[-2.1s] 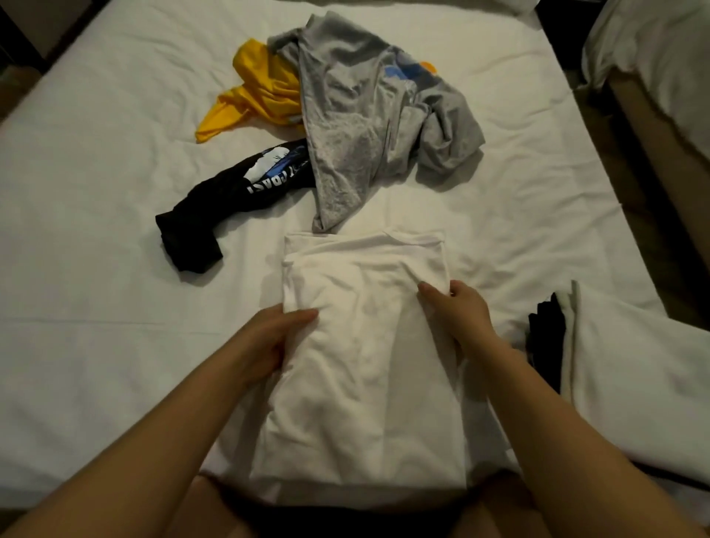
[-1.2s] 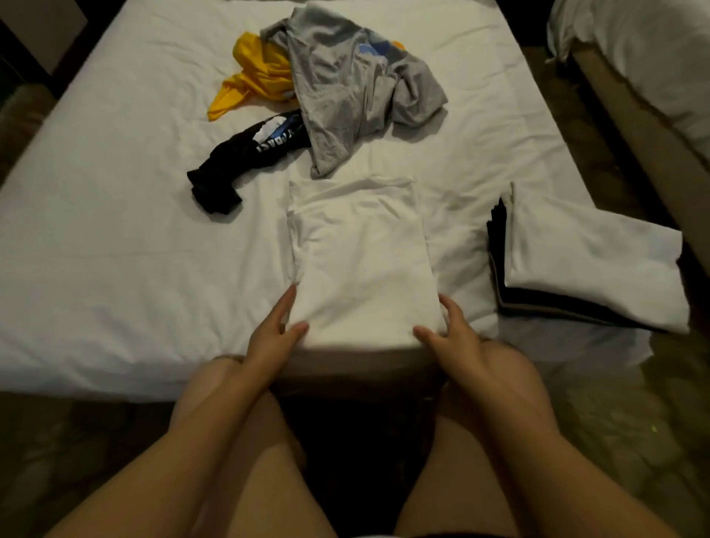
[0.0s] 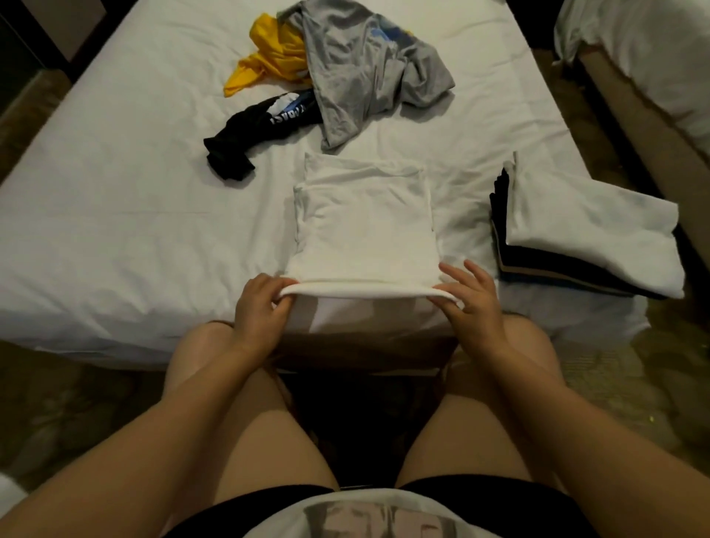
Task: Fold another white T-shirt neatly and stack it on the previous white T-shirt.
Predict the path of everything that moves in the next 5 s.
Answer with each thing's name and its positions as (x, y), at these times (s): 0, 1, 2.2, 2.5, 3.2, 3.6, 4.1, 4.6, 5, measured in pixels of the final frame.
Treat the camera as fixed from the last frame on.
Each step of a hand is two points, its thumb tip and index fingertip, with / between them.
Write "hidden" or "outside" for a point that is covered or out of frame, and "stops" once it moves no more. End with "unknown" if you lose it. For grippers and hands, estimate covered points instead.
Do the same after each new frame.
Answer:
white T-shirt: (364, 235) (370, 238) (363, 245) (370, 247) (603, 177) (580, 228) (567, 232) (578, 225) (578, 225)
left hand: (291, 291)/(294, 285) (310, 187)/(305, 201) (330, 226)/(313, 209) (333, 224)/(310, 190) (570, 157)/(545, 98) (593, 204)/(543, 165) (587, 197)/(574, 171) (579, 187)/(569, 152) (472, 142)/(457, 80)
right hand: (433, 294)/(431, 289) (437, 191)/(445, 217) (387, 234)/(417, 205) (403, 237)/(416, 207) (691, 165)/outside (651, 220)/(664, 188) (578, 195)/(589, 174) (593, 179)/(603, 157) (552, 104)/(551, 89)

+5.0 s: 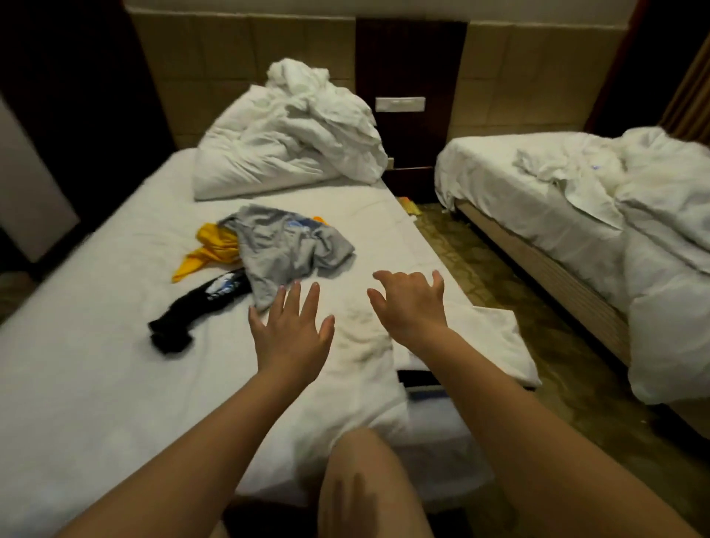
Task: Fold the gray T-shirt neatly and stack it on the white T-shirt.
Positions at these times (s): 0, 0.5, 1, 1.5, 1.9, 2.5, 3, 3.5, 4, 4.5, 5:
gray printed T-shirt: (283, 246) (283, 246) (284, 246) (280, 241) (273, 258) (275, 332) (312, 347) (283, 371) (300, 347) (275, 347) (272, 319)
left hand: (329, 311)/(314, 276) (219, 309)/(198, 284) (244, 309)/(233, 290) (262, 294)/(256, 267) (269, 274)/(258, 283) (269, 375)/(273, 381) (284, 358)/(282, 365) (268, 286)/(264, 283) (266, 307)/(266, 323) (236, 221)/(241, 222) (249, 219)/(244, 164)
right hand: (371, 283)/(375, 270) (267, 307)/(276, 291) (257, 301)/(270, 284) (271, 289)/(269, 294) (279, 267)/(274, 273) (253, 398)/(252, 378) (335, 333)/(335, 336) (273, 318)/(265, 321) (312, 270)/(303, 276) (220, 265)/(239, 232) (241, 188)/(240, 178)

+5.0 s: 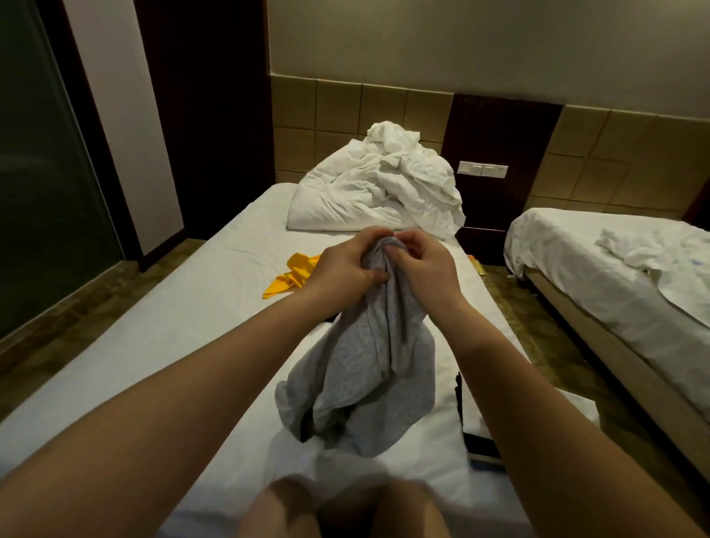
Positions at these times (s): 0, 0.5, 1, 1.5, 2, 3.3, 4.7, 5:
gray printed T-shirt: (366, 355) (365, 367) (381, 342) (374, 352) (364, 345) (325, 344) (386, 276) (388, 298)
left hand: (387, 273)/(390, 229) (367, 234)/(367, 218) (409, 253)/(423, 212) (412, 263)/(426, 211) (408, 200)/(399, 204) (281, 167)/(278, 176) (293, 54)/(286, 94) (336, 103)/(339, 121)
right hand: (385, 248)/(386, 240) (381, 298)/(385, 314) (398, 221)/(417, 205) (407, 236)/(401, 238) (402, 344)/(396, 330) (416, 276)/(411, 280) (536, 58)/(506, 77) (475, 111)/(467, 118)

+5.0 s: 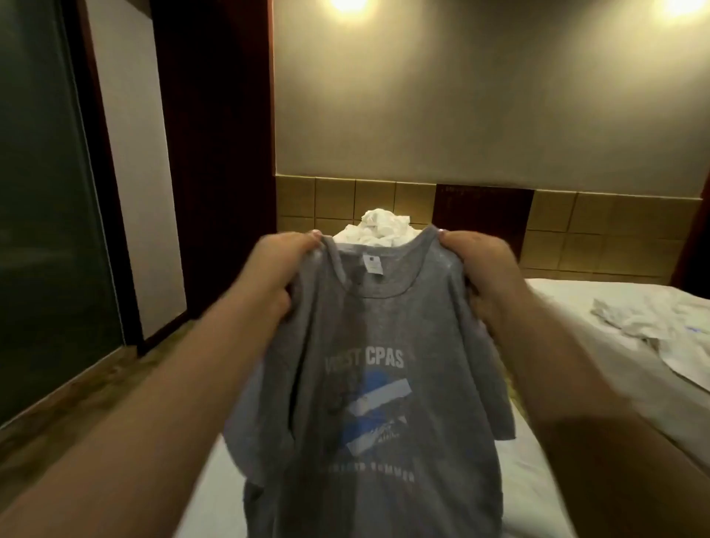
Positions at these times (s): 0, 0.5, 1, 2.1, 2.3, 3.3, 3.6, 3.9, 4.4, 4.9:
gray printed T-shirt: (375, 394) (370, 484) (350, 479) (386, 332) (400, 340) (432, 375) (434, 389) (435, 395) (446, 395) (454, 398)
left hand: (325, 231)/(328, 244) (357, 329)/(365, 333) (351, 328)/(358, 320) (376, 225)/(357, 241) (383, 279)/(368, 288) (401, 365)/(386, 369) (399, 398)/(392, 395) (348, 378)/(346, 388) (384, 403)/(387, 410) (369, 365)/(374, 375)
right hand: (436, 233)/(430, 238) (373, 335)/(367, 350) (362, 341)/(349, 330) (376, 152)/(382, 168) (387, 159)/(388, 173) (435, 192)/(434, 205) (442, 197)/(443, 208) (458, 207)/(459, 214) (459, 217)/(456, 220) (493, 221)/(492, 228)

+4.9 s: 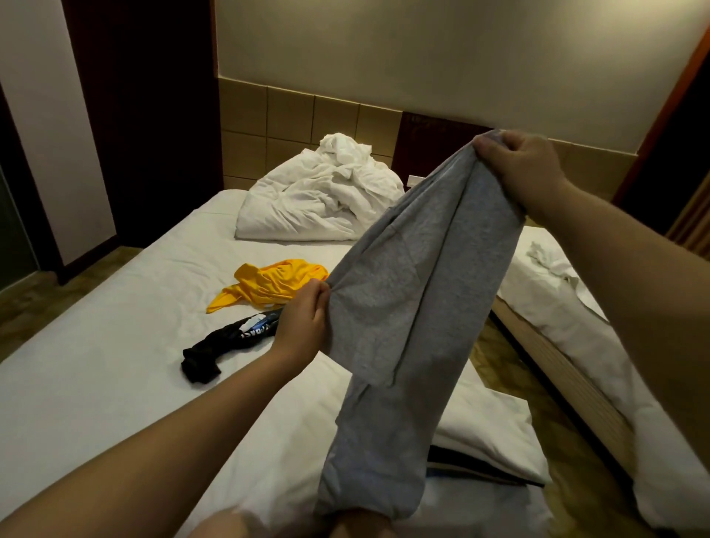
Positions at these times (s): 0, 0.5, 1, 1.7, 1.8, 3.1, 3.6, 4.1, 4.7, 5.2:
gray printed T-shirt: (410, 322) (402, 323) (385, 309) (358, 247) (347, 280) (379, 263) (356, 280) (344, 166) (335, 510) outside
left hand: (324, 289)/(329, 299) (311, 273)/(307, 269) (249, 213)/(246, 236) (220, 108)/(231, 80) (219, 141)/(220, 137) (216, 86)/(207, 82) (237, 154)/(236, 161) (226, 99)/(230, 107) (170, 476)/(176, 473) outside
right hand: (474, 132)/(470, 143) (477, 165)/(476, 179) (461, 212)/(460, 201) (461, 75)/(460, 70) (449, 122)/(433, 110) (505, 17)/(499, 20) (415, 103)/(416, 103) (431, 55)/(430, 53) (396, 487)/(391, 484) outside

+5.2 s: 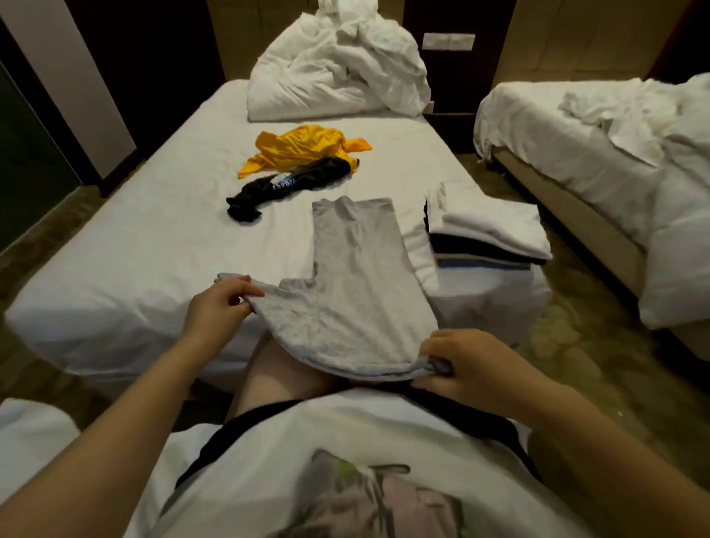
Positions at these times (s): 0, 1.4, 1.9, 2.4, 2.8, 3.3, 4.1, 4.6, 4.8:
gray printed T-shirt: (355, 294) (364, 285) (360, 295) (356, 303) (354, 297) (353, 283) (355, 263) (357, 233) (354, 260)
left hand: (250, 301)/(259, 290) (325, 352)/(325, 287) (304, 354)/(328, 338) (310, 394)/(320, 349) (305, 359)/(313, 358) (301, 329)/(316, 322) (297, 263)/(309, 267) (313, 196)/(323, 198) (314, 211)/(327, 226)
right hand: (407, 380)/(437, 380) (347, 325)/(339, 316) (367, 293)/(363, 276) (375, 342)/(369, 322) (343, 396)/(337, 358) (422, 320)/(410, 313) (411, 264)/(401, 233) (390, 178)/(394, 171) (376, 217)/(385, 215)

